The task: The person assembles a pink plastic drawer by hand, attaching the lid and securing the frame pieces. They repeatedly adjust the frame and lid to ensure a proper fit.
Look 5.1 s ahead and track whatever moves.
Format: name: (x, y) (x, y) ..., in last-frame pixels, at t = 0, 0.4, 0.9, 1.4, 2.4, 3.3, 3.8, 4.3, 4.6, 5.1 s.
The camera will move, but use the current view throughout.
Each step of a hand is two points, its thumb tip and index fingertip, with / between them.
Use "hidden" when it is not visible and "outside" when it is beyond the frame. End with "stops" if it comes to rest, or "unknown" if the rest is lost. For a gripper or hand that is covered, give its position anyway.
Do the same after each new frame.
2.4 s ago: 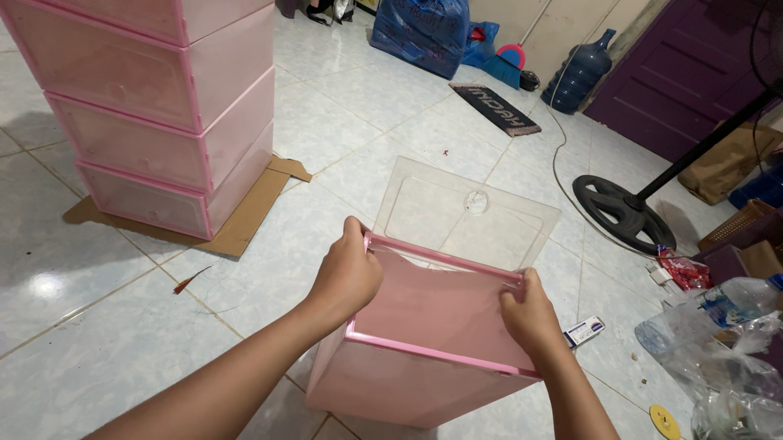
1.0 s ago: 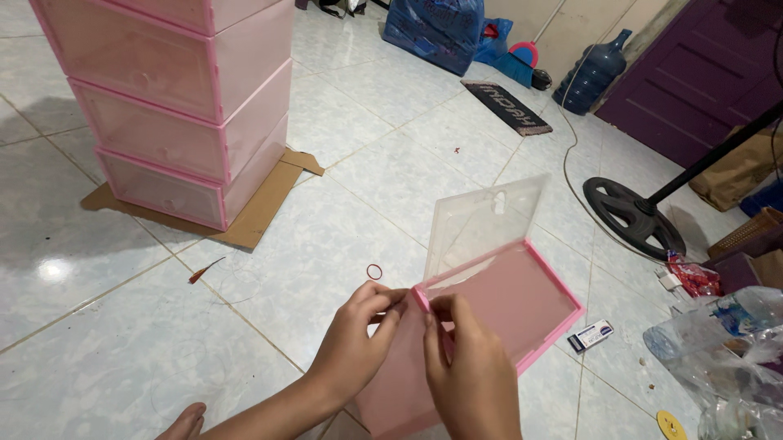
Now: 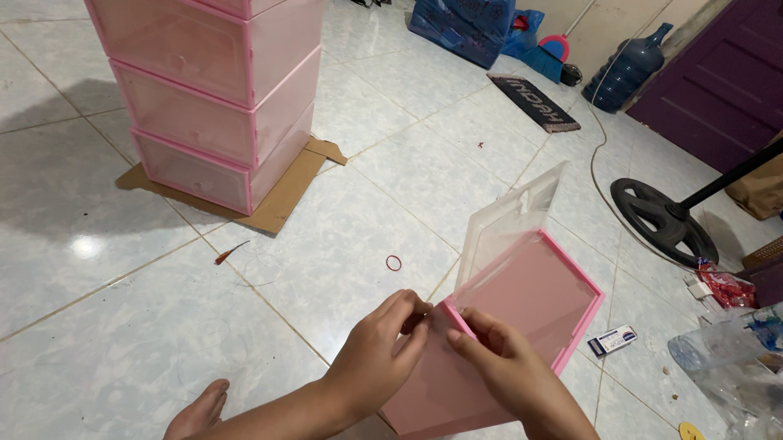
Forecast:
pink plastic drawer box with clear lid: (495, 312) (494, 307) (494, 302) (495, 304) (499, 302) (498, 311) (487, 332) (481, 332) stops
left hand: (426, 326)/(426, 319) (424, 323)/(421, 318) (424, 316)/(415, 318) (430, 314)/(421, 315) (439, 314)/(430, 312) (451, 296)/(448, 284) (448, 267)/(447, 246) (444, 255)/(444, 246) (430, 250)/(441, 245) (425, 249)/(439, 241)
right hand: (452, 331)/(445, 319) (454, 308)/(447, 317) (450, 305)/(435, 315) (451, 300)/(442, 310) (477, 338)/(486, 317) (527, 385)/(511, 363) (557, 330)/(569, 318) (557, 316)/(556, 314) (552, 322)/(559, 315) (564, 325)/(563, 321)

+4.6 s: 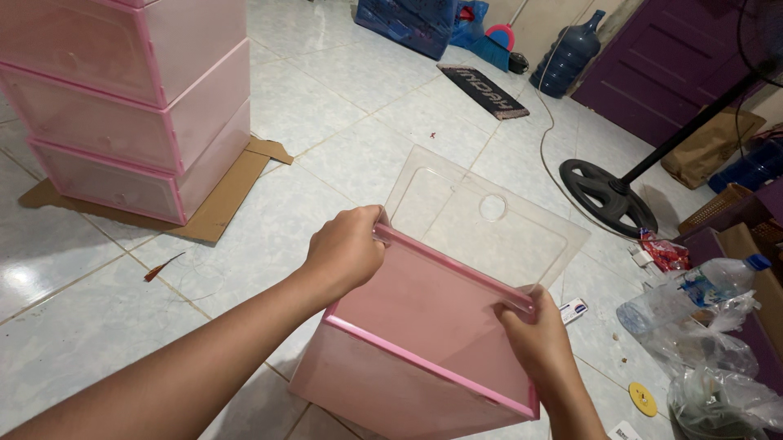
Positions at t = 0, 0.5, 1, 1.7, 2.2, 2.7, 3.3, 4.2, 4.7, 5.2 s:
pink plastic drawer box with clear lid: (428, 320) (428, 319) (426, 319) (427, 322) (432, 323) (412, 285) (390, 288) stops
left hand: (370, 244)/(382, 238) (366, 244)/(380, 234) (375, 244)/(379, 231) (371, 249)/(373, 240) (390, 253)/(371, 195) (444, 380)/(419, 357) (437, 372)/(429, 374) (424, 381)/(424, 376) (401, 378)/(412, 371) (401, 384)/(419, 370)
right hand: (498, 305)/(506, 298) (510, 307)/(511, 304) (516, 312)/(511, 303) (514, 310)/(511, 296) (514, 318)/(507, 306) (514, 330)/(510, 325) (457, 376)/(460, 355) (463, 377)/(457, 359) (451, 346)/(444, 364) (453, 344)/(445, 359)

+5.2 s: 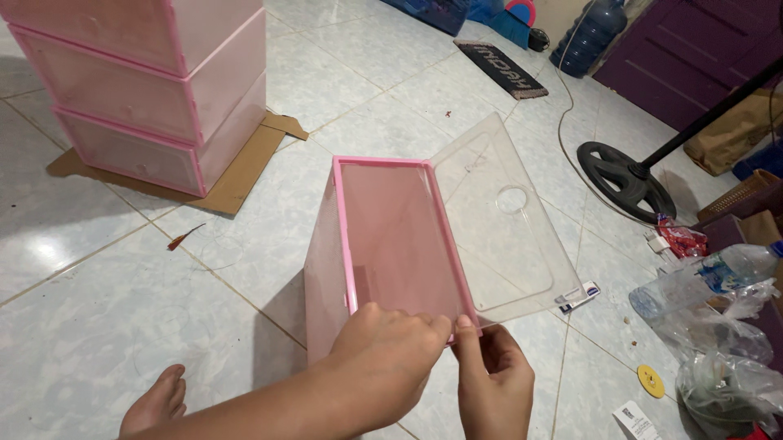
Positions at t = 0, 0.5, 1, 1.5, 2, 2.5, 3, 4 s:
pink plastic drawer box with clear lid: (398, 263) (397, 263) (402, 266) (390, 262) (405, 278) (413, 276) (412, 256) (417, 290)
left hand: (414, 355)/(432, 341) (424, 346)/(421, 341) (442, 364)/(429, 344) (436, 328)/(429, 336) (427, 259)/(431, 277) (436, 263)/(438, 279) (443, 283)/(452, 283) (405, 194)/(400, 190)
right hand: (465, 317)/(457, 332) (468, 314)/(445, 306) (470, 350)/(461, 325) (441, 355)/(442, 340) (473, 309)/(476, 287) (477, 298)/(481, 277) (489, 290)/(490, 277) (523, 298)/(506, 296)

